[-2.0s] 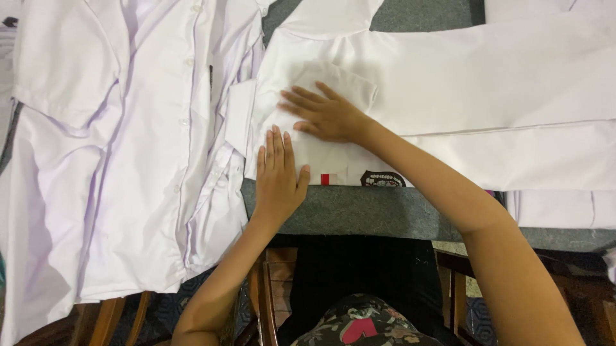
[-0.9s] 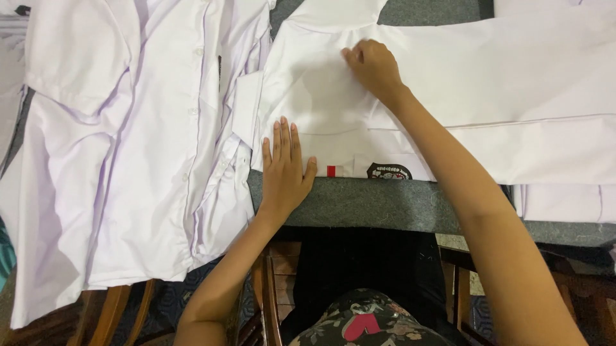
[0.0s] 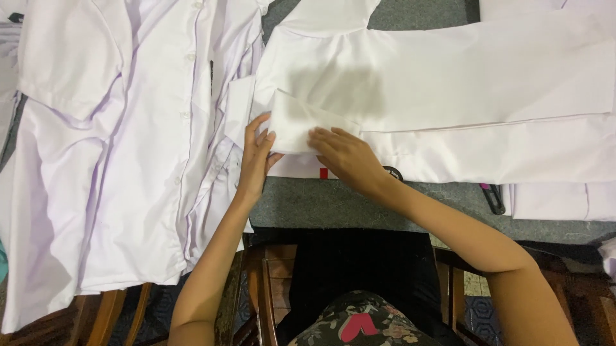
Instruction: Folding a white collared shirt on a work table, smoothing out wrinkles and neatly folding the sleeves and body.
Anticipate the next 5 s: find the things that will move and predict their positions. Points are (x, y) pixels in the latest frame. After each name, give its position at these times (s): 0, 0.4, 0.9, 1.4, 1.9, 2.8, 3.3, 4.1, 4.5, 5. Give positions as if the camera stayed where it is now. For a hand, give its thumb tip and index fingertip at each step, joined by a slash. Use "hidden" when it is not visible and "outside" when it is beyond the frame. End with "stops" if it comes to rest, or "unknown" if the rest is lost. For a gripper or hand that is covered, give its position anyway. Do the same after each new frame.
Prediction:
left hand: (269, 132)/(267, 115) (272, 139)/(273, 118) (276, 116)/(278, 102) (289, 111)/(282, 92) (315, 142)/(309, 111) (320, 144)/(308, 111) stops
right hand: (320, 155)/(308, 143) (318, 169)/(306, 155) (312, 179)/(303, 160) (318, 171)/(304, 155) (321, 155)/(317, 129) (419, 147)/(420, 117) (473, 142)/(474, 110) (551, 128)/(589, 95) (479, 182)/(474, 164) (496, 179)/(475, 178)

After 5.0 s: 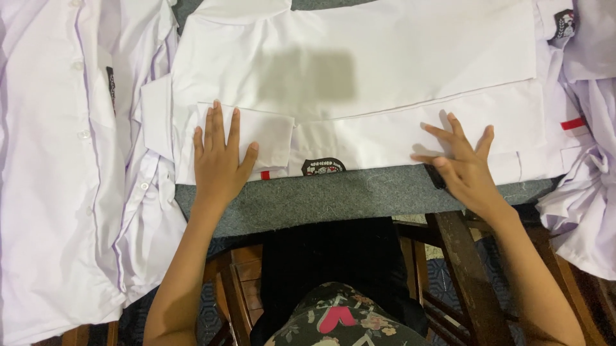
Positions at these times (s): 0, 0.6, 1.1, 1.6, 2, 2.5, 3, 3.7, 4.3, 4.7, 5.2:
white collared shirt: (356, 89) (358, 89) (358, 90) (359, 88) (358, 90) (356, 90) (356, 92) (363, 94) (364, 110) (359, 110) (357, 112)
left hand: (255, 145)/(237, 110) (255, 145)/(237, 110) (255, 145)/(237, 110) (251, 145)/(237, 112) (252, 146)/(236, 111) (237, 162)/(224, 124) (202, 157)/(207, 140) (180, 169)/(170, 172) (180, 184)/(153, 166) (381, 172)/(365, 130) (311, 170)/(307, 128)
right hand: (433, 157)/(416, 157) (413, 157)/(402, 146) (376, 174)/(367, 153) (371, 160)/(365, 130) (455, 129)/(460, 93) (496, 115)/(515, 80) (508, 114)/(535, 81) (546, 102)/(561, 110) (527, 135)/(558, 124) (371, 167)/(363, 137) (310, 170)/(307, 135)

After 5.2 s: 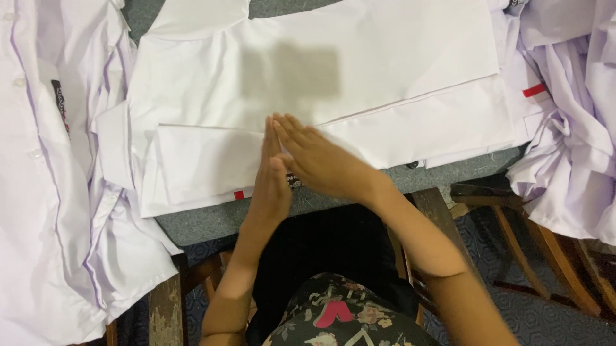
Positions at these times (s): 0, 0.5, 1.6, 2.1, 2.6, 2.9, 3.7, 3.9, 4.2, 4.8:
left hand: (275, 164)/(271, 121) (314, 171)/(304, 135) (320, 169)/(306, 136) (320, 168)/(307, 135) (290, 179)/(288, 139) (235, 158)/(237, 131) (206, 161)/(199, 131) (207, 162)/(198, 132) (207, 164)/(196, 133) (154, 215)/(143, 211)
right hand: (278, 164)/(273, 129) (309, 176)/(304, 143) (439, 110)/(457, 87) (394, 142)/(402, 109) (291, 180)/(277, 145) (272, 169)/(261, 137) (237, 170)/(234, 139) (232, 189)/(234, 147) (272, 193)/(268, 157) (326, 178)/(315, 159)

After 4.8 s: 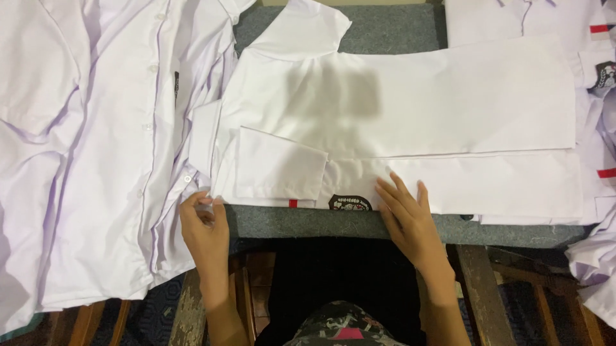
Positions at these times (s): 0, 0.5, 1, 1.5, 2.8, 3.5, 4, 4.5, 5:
left hand: (216, 201)/(208, 195) (220, 194)/(212, 196) (222, 199)/(208, 198) (224, 196)/(217, 196) (238, 188)/(228, 223) (238, 203)/(235, 233) (239, 81)/(236, 77) (245, 53)/(239, 57) (242, 43)/(245, 47)
right hand: (378, 207)/(372, 187) (363, 193)/(364, 181) (422, 190)/(429, 194) (453, 223)/(442, 207) (524, 211)/(539, 222) (546, 224)/(561, 235) (550, 75)/(565, 64) (527, 47)/(553, 51) (562, 31)/(558, 47)

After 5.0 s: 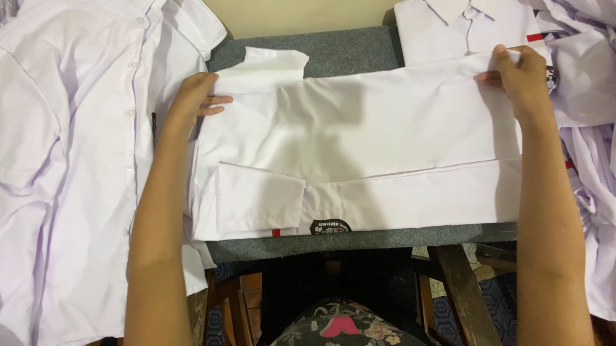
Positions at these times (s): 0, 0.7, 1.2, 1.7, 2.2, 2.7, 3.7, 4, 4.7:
white collared shirt: (366, 152) (367, 171) (368, 173) (369, 173) (366, 174) (368, 169) (372, 166) (371, 170) (366, 172)
left hand: (216, 78)/(218, 81) (214, 123)/(217, 125) (233, 112)/(224, 117) (223, 160)/(229, 160) (237, 115)/(233, 119) (248, 117)/(230, 129) (249, 119)/(230, 128) (252, 124)/(232, 121) (347, 146)/(350, 121)
right hand: (500, 45)/(500, 58) (502, 115)/(503, 101) (492, 131)/(510, 100) (489, 132)/(512, 103) (501, 91)/(505, 94) (499, 96)/(526, 98) (527, 77)/(543, 82) (489, 95)/(520, 89) (368, 104)/(368, 103)

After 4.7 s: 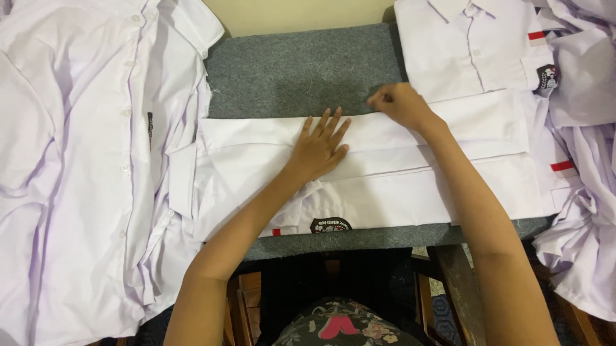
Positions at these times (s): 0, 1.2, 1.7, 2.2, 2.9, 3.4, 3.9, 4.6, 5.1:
left hand: (346, 146)/(350, 120) (324, 135)/(318, 108) (274, 128)/(273, 105) (245, 119)/(237, 100) (240, 164)/(257, 150) (233, 138)/(232, 136) (229, 153)/(217, 135) (268, 154)/(257, 126) (270, 155)/(257, 129)
right hand: (368, 103)/(368, 102) (445, 113)/(466, 83) (448, 114)/(485, 83) (448, 114)/(489, 83) (312, 167)/(306, 160) (294, 140)/(306, 114) (303, 137)/(305, 119) (269, 153)/(265, 131) (277, 151)/(271, 129)

